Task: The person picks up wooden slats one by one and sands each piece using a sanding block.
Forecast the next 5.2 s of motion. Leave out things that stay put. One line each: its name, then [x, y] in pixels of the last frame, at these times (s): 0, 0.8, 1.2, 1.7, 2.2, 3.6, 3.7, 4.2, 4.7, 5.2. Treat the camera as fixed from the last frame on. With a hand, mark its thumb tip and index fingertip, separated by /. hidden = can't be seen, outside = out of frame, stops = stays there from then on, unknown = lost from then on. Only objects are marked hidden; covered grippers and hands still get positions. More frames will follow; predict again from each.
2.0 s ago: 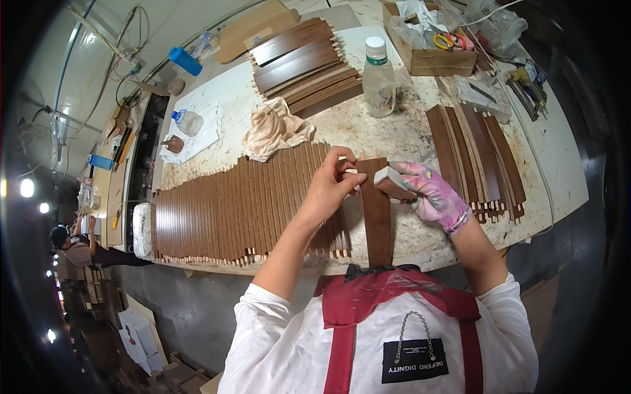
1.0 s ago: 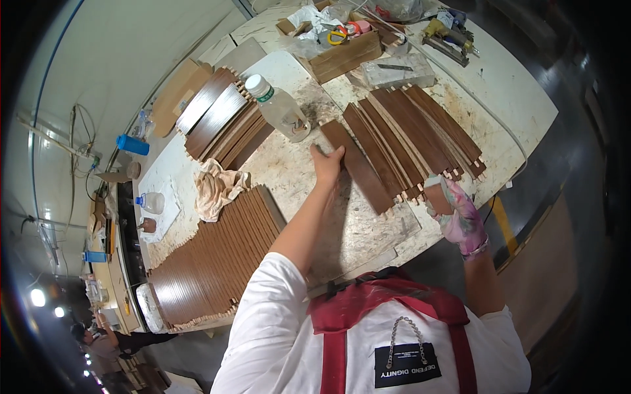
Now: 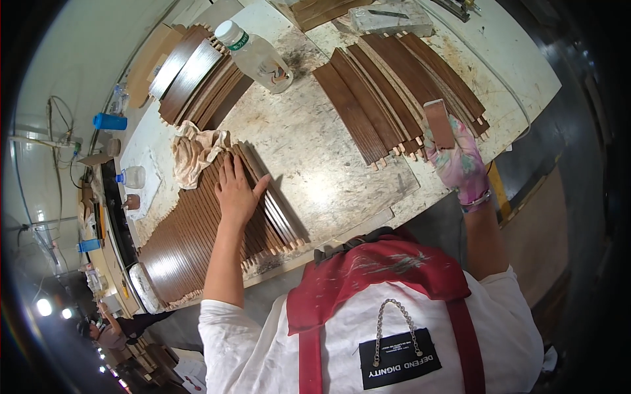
grey sanding block with brown face: [439, 124] [375, 162] [360, 166] [346, 163] [318, 171] [184, 202] [185, 203] [208, 157] [170, 218] [291, 183]
brown wooden slat with dowels: [268, 197] [273, 194] [276, 194] [280, 188] [275, 176] [228, 184] [233, 185] [217, 195] [220, 217] [264, 205]
brown wooden slat with dowels: [275, 194] [278, 194] [278, 194] [278, 193] [267, 171] [136, 256] stops
left hand: [266, 177]/[235, 157] [275, 182]/[270, 158] [281, 178]/[276, 149] [278, 165]/[276, 140] [268, 141]/[236, 109] [236, 171]/[229, 153] [240, 170]/[230, 152] [186, 167]/[205, 153] [182, 173]/[209, 161] [230, 170]/[246, 169]
right hand: [454, 121]/[435, 114] [389, 150]/[375, 151] [368, 155]/[359, 159] [355, 157]/[344, 158] [331, 165]/[314, 163] [197, 211]/[167, 181] [198, 214]/[171, 186] [212, 170]/[201, 134] [181, 231]/[160, 198] [302, 173]/[293, 162]

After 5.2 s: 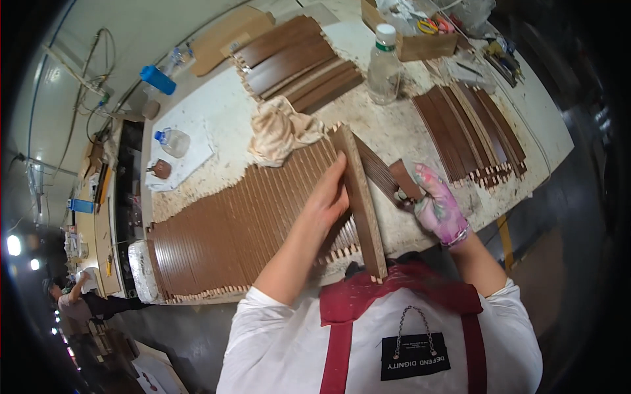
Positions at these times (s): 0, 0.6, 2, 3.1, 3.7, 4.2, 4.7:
grey sanding block with brown face: [406, 179] [396, 211] [374, 202] [370, 163] [371, 168] [361, 181] [405, 158]
brown wooden slat with dowels: [361, 200] [332, 160] [306, 156] [374, 138] [377, 147] [362, 157] [329, 160]
left hand: [336, 156]/[351, 160] [325, 138]/[338, 137] [294, 130]/[309, 128] [361, 214]/[345, 176] [356, 218]/[347, 184] [341, 183]/[343, 171] [322, 166]/[340, 165]
right hand: [423, 171]/[410, 161] [406, 229]/[399, 197] [387, 217]/[374, 192] [378, 164]/[372, 152] [379, 169]/[375, 158] [370, 180]/[364, 168] [415, 162]/[404, 146]

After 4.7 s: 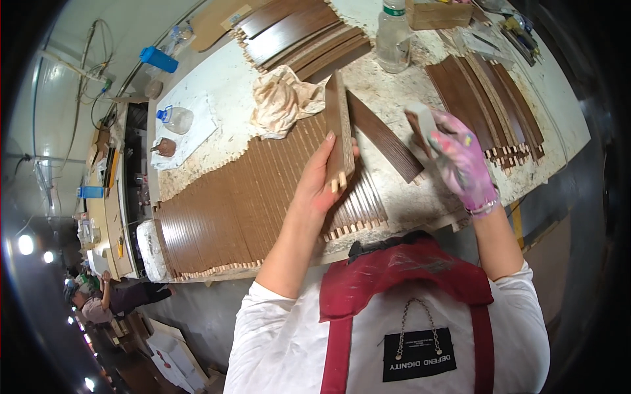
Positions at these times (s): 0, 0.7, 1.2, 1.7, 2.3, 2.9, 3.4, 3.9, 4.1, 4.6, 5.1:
grey sanding block with brown face: [422, 129] [358, 169] [401, 176] [404, 152] [394, 155] [316, 168] [307, 171] [306, 169] [305, 161] [513, 149] [527, 156]
brown wooden slat with dowels: [339, 128] [342, 136] [338, 125] [378, 117] [383, 131] [331, 168] [326, 169] [327, 166] [330, 166] [436, 128] [458, 108]
brown wooden slat with dowels: [385, 136] [385, 136] [385, 136] [385, 136] [385, 136] [385, 136] [385, 136] [385, 136] [385, 136] [385, 136] [399, 136]
left hand: [332, 135]/[352, 134] [337, 144]/[352, 140] [331, 129]/[350, 119] [377, 144]/[366, 127] [378, 193]/[364, 158] [321, 226]/[314, 197] [326, 234]/[308, 195] [319, 229]/[308, 197] [315, 212]/[310, 198] [439, 159]/[429, 155] [389, 133]/[358, 123]
right hand: [433, 135]/[422, 116] [378, 180]/[362, 159] [410, 189]/[410, 154] [418, 149]/[403, 139] [404, 149]/[394, 145] [321, 170]/[318, 151] [309, 175]/[307, 158] [306, 171]/[304, 156] [313, 165]/[307, 152] [520, 158]/[510, 140] [539, 162]/[527, 150]

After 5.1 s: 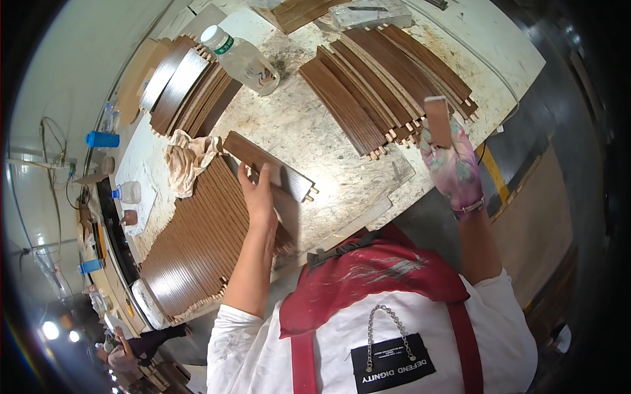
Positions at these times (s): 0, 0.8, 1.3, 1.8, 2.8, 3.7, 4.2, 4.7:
grey sanding block with brown face: [438, 121] [324, 177] [227, 248] [222, 257] [219, 240] [146, 179] [196, 149] [139, 202]
brown wooden slat with dowels: [269, 165] [239, 180] [189, 221] [163, 218] [186, 198] [191, 206] [183, 212] [191, 205]
left hand: [268, 161]/[246, 158] [229, 170]/[250, 147] [182, 203]/[196, 180] [155, 208]/[171, 182] [176, 182]/[191, 174] [204, 222]/[199, 189] [182, 208]/[183, 185] [200, 205]/[186, 186]
right hand: [457, 123]/[437, 114] [334, 193]/[320, 161] [243, 259]/[221, 235] [230, 271]/[219, 249] [236, 247]/[214, 242] [151, 191]/[140, 157] [194, 162]/[195, 129] [147, 212]/[131, 182]

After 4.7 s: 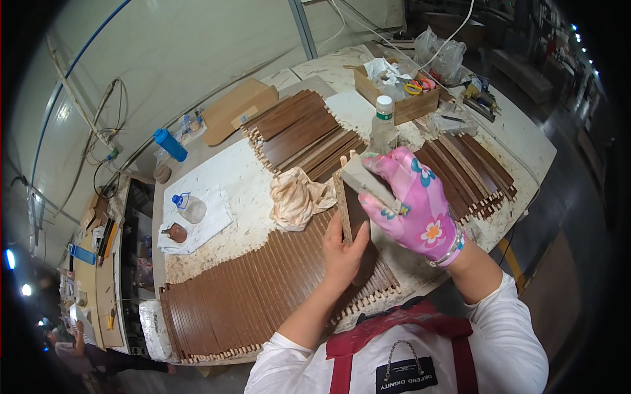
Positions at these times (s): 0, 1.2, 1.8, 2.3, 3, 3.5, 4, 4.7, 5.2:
grey sanding block with brown face: [369, 182] [380, 258] [485, 250] [472, 246] [433, 254] [416, 251] [413, 240] [399, 216] [414, 206]
brown wooden slat with dowels: [355, 222] [337, 220] [434, 204] [433, 185] stops
brown wooden slat with dowels: hidden hidden hidden [371, 253] [369, 251] [377, 246] [386, 256] [395, 256] [391, 251]
left hand: [364, 224]/[350, 205] [311, 190]/[334, 192] [425, 177]/[429, 182] [370, 200]/[359, 187] [347, 211]/[335, 203] [351, 205]/[338, 202] [350, 219]/[359, 218] [395, 232]/[381, 216] [385, 233]/[378, 219]
right hand: [372, 195]/[377, 161] [399, 262]/[382, 255] [482, 260]/[491, 243] [469, 255]/[472, 240] [432, 256]/[429, 245] [425, 248]/[417, 244] [426, 235]/[415, 235] [401, 225]/[403, 198] [414, 213]/[415, 191]

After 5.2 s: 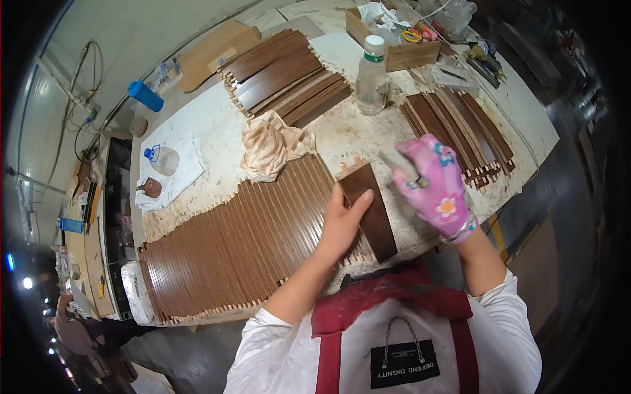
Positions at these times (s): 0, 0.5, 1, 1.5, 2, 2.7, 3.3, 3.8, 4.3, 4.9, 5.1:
grey sanding block with brown face: [399, 165] [355, 181] [396, 153] [427, 188] [367, 228] [410, 198] [395, 200] [478, 197] [490, 199] [421, 216] [433, 196]
brown wooden slat with dowels: [370, 212] [353, 220] [361, 211] [327, 165] [326, 172] [328, 157] [327, 163] [417, 172] [427, 146] stops
brown wooden slat with dowels: hidden hidden hidden hidden hidden hidden hidden [345, 210] [345, 210] [342, 208] [347, 194]
left hand: [364, 192]/[357, 174] [324, 171]/[351, 173] [360, 194]/[363, 195] [303, 123]/[312, 119] [303, 126]/[313, 128] [305, 117]/[310, 116] [305, 123]/[302, 121] [412, 137]/[408, 137] [396, 136]/[374, 120] [311, 157]/[300, 144] [304, 154]/[296, 139]
right hand: [399, 174]/[402, 148] [362, 198]/[359, 163] [397, 160]/[396, 138] [432, 203]/[438, 170] [391, 236]/[372, 223] [416, 217]/[416, 186] [410, 213]/[396, 198] [475, 211]/[485, 190] [486, 210]/[495, 190] [426, 226]/[422, 206] [434, 204]/[434, 187]

